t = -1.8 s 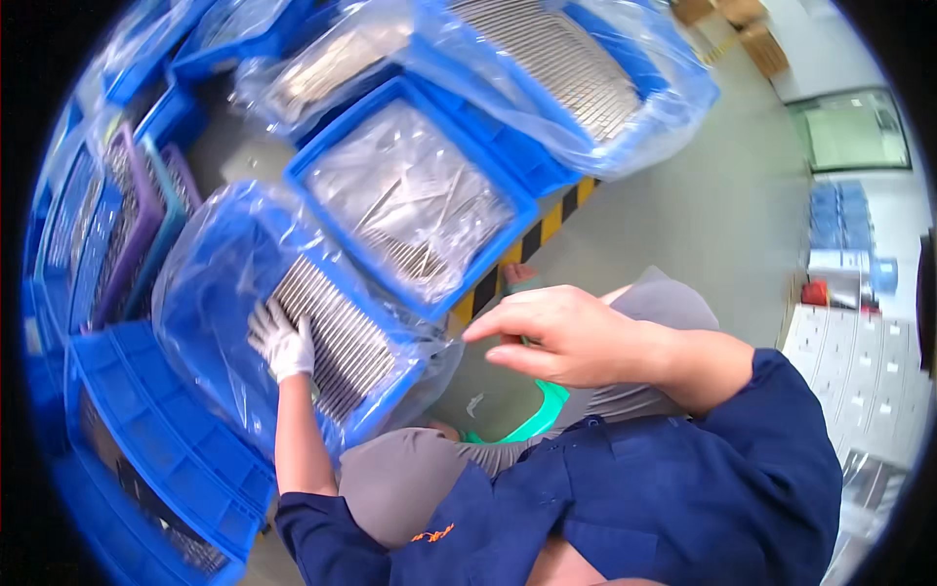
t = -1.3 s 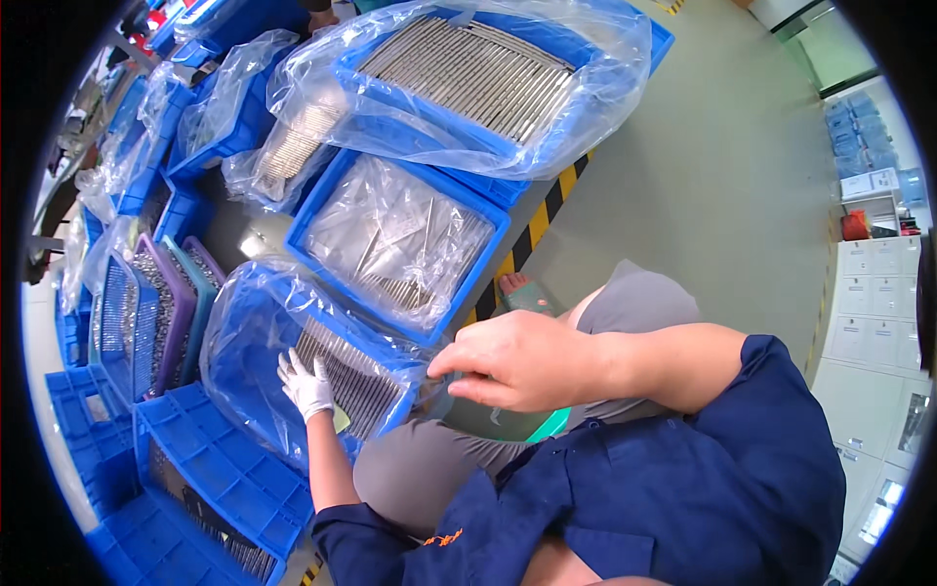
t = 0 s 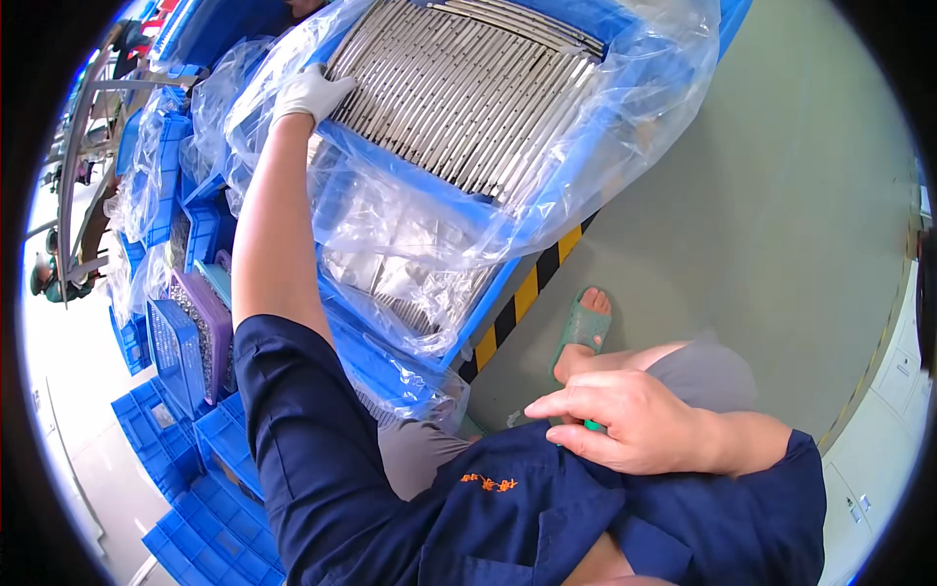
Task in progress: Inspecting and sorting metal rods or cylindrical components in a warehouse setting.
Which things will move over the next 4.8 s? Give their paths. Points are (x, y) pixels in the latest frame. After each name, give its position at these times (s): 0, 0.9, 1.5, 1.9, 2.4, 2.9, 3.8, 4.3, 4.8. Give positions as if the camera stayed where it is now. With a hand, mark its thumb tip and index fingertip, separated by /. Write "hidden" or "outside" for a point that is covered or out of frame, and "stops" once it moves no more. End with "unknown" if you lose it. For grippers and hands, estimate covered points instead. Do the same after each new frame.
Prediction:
bundle of steel rods: hidden hidden hidden (357, 44) (384, 30) (386, 29) (442, 521) (461, 544) (340, 542)
left hand: (350, 81)/(319, 69) (352, 81)/(327, 72) (356, 77)/(334, 66) (356, 77)/(337, 66) (350, 64)/(344, 51) (374, 60)/(358, 51) (492, 554)/(490, 531) (509, 560)/(521, 547) (346, 519)/(353, 527)
right hand: (560, 438)/(540, 413) (558, 438)/(540, 411) (554, 440)/(536, 413) (551, 443)/(533, 417) (556, 448)/(539, 424) (537, 470)/(524, 445) (408, 501)/(419, 499) (452, 556)/(464, 543) (319, 554)/(315, 546)

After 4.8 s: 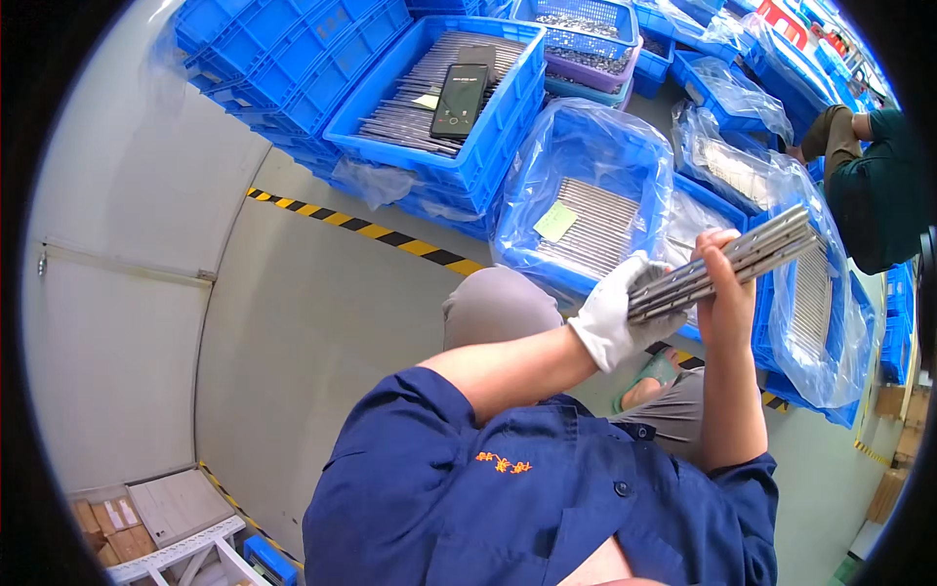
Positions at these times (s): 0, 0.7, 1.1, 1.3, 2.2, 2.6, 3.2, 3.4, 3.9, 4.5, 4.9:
bundle of steel rods: (710, 271) (646, 224) (658, 217) (656, 213) (645, 216) (668, 235) (684, 254) (683, 249) (686, 236) (690, 262) (685, 274)
left hand: (637, 254)/(668, 271) (647, 255)/(642, 270) (648, 257)/(643, 269) (646, 255)/(640, 268) (645, 252)/(641, 255) (655, 275)/(653, 273) (678, 283)/(675, 281) (680, 281)/(679, 275) (668, 260)/(664, 266) (684, 289)/(678, 321) (688, 312)/(681, 337)
right hand: (713, 248)/(716, 245) (666, 216)/(653, 210) (681, 223)/(664, 211) (685, 224)/(668, 217) (677, 254)/(681, 211) (703, 226)/(680, 215) (754, 217)/(735, 237) (759, 217)/(741, 236) (791, 223)/(778, 233) (723, 215)/(690, 206) (704, 228)/(677, 229)

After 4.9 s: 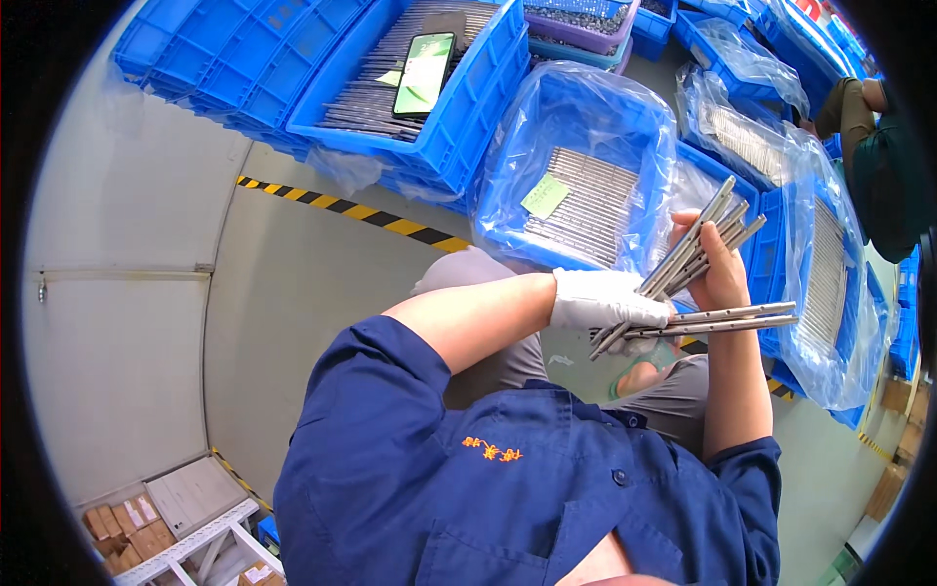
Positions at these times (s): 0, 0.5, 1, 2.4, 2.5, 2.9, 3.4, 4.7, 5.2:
bundle of steel rods: (681, 272) (733, 247) (645, 262) (632, 381) (629, 380) (654, 369) (667, 207) (642, 185) (633, 185)
round metal ring gauge: hidden hidden hidden (694, 312) hidden hidden hidden (753, 198) (730, 212)
left hand: (679, 322)/(672, 345) (681, 286)/(689, 299) (670, 237)/(679, 270) (645, 411)/(643, 411) (645, 409)/(645, 408) (649, 402)/(658, 407) (665, 245)/(654, 253) (634, 232)/(629, 247) (621, 223)/(613, 238)
right hand: (707, 217)/(675, 215) (806, 219)/(793, 208) (629, 299)/(622, 280) (688, 277)/(655, 273) (656, 322)/(635, 315) (708, 302)/(693, 320) (704, 254)/(696, 219) (754, 205)/(750, 177) (735, 224)/(731, 188)

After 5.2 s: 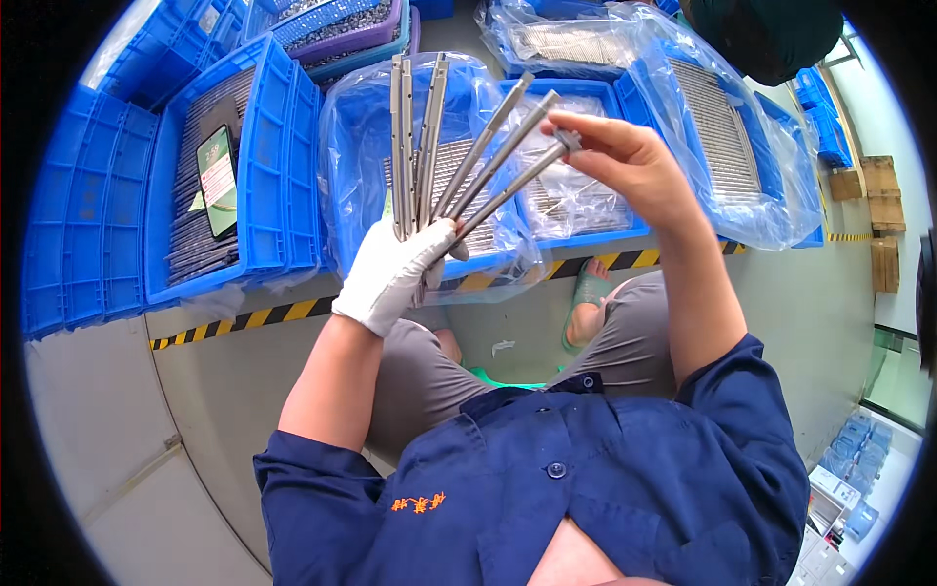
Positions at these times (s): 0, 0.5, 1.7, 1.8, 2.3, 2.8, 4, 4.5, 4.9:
bundle of steel rods: (444, 179) (460, 182) (476, 186) (472, 186) (481, 213) (504, 227) (531, 248) (550, 283) (554, 289)
round metal ring gauge: (567, 141) (603, 144) (584, 143) (578, 144) (608, 117) (591, 153) (621, 134) (590, 173) (610, 146)
left hand: (451, 226)/(454, 244) (462, 234)/(457, 249) (470, 243)/(461, 250) (467, 243)/(460, 245) (471, 259)/(478, 241) (489, 274)/(496, 252) (505, 291)/(496, 294) (527, 326)/(525, 314) (532, 332)/(528, 317)
right hand: (579, 151)/(556, 114) (605, 162)/(585, 119) (588, 150)/(571, 125) (580, 154)/(564, 134) (607, 124)/(587, 113) (596, 166)/(573, 141) (616, 145)/(590, 121) (597, 188)/(577, 154) (633, 151)/(589, 125)

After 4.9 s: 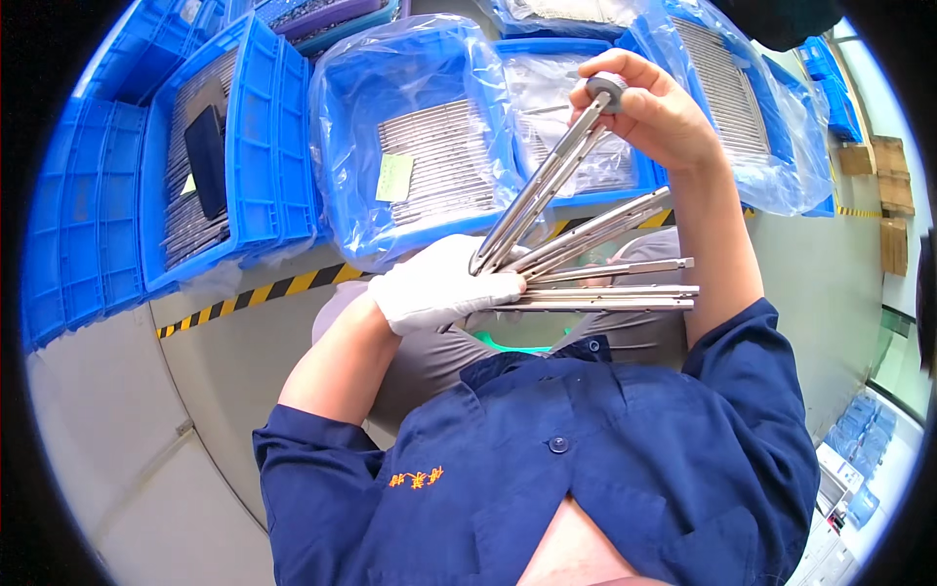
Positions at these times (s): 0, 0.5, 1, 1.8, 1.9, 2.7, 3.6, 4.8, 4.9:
bundle of steel rods: (552, 245) (560, 243) (468, 199) (549, 118) (555, 119) (442, 132) (448, 141) (436, 145) (440, 146)
round metal ring gauge: (605, 92) (656, 61) hidden hidden hidden hidden (582, 74) (592, 95) (607, 114)
left hand: (529, 290)/(527, 275) (536, 288)/(535, 277) (493, 228)/(498, 232) (490, 157)/(538, 171) (497, 160)/(549, 180) (460, 179)/(466, 191) (468, 190)/(473, 215) (449, 201)/(450, 210) (450, 208)/(450, 214)
right hand: (630, 96)/(581, 72) (657, 77)/(636, 52) (487, 202)/(456, 179) (517, 111)/(512, 118) (522, 115)/(513, 125) (532, 192)/(494, 184) (582, 74)/(560, 47) (602, 117)/(572, 65) (617, 136)/(582, 84)

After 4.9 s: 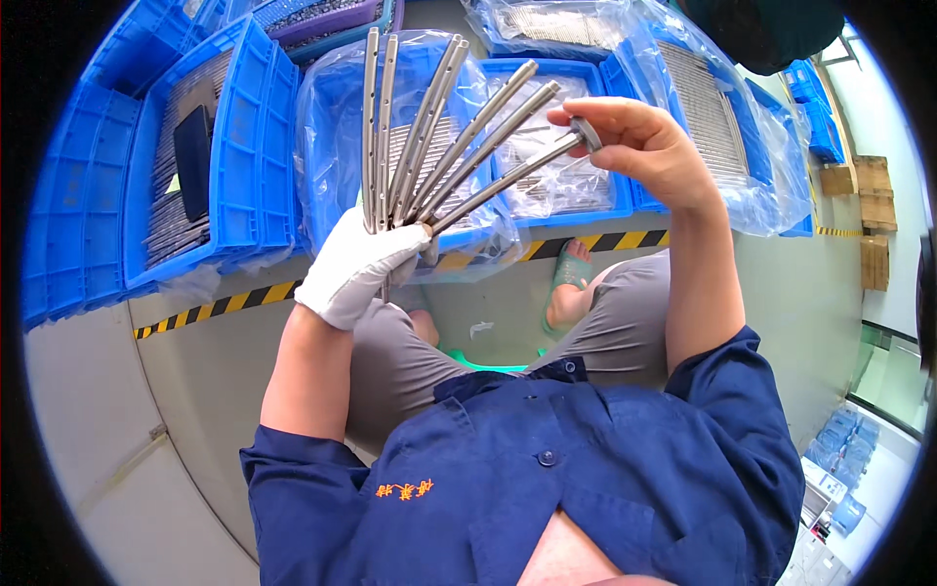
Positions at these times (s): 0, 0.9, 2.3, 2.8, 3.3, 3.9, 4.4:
bundle of steel rods: (420, 161) (440, 163) (442, 170) (484, 211) (484, 214) (498, 228) (510, 250)
round metal ring gauge: (586, 135) (599, 133) (574, 125) (575, 123) (580, 139) (603, 131) (588, 116)
left hand: (426, 223)/(426, 229) (440, 230)/(437, 244) (434, 220)/(440, 203) (460, 261)/(469, 259) (467, 272)/(476, 262) (479, 276)/(482, 265) (491, 294)/(489, 292)
right hand: (595, 157)/(562, 104) (610, 149)/(586, 108) (579, 135)/(564, 115) (588, 134)/(555, 110) (587, 153)/(562, 122) (622, 154)/(583, 111) (610, 121)/(581, 100)

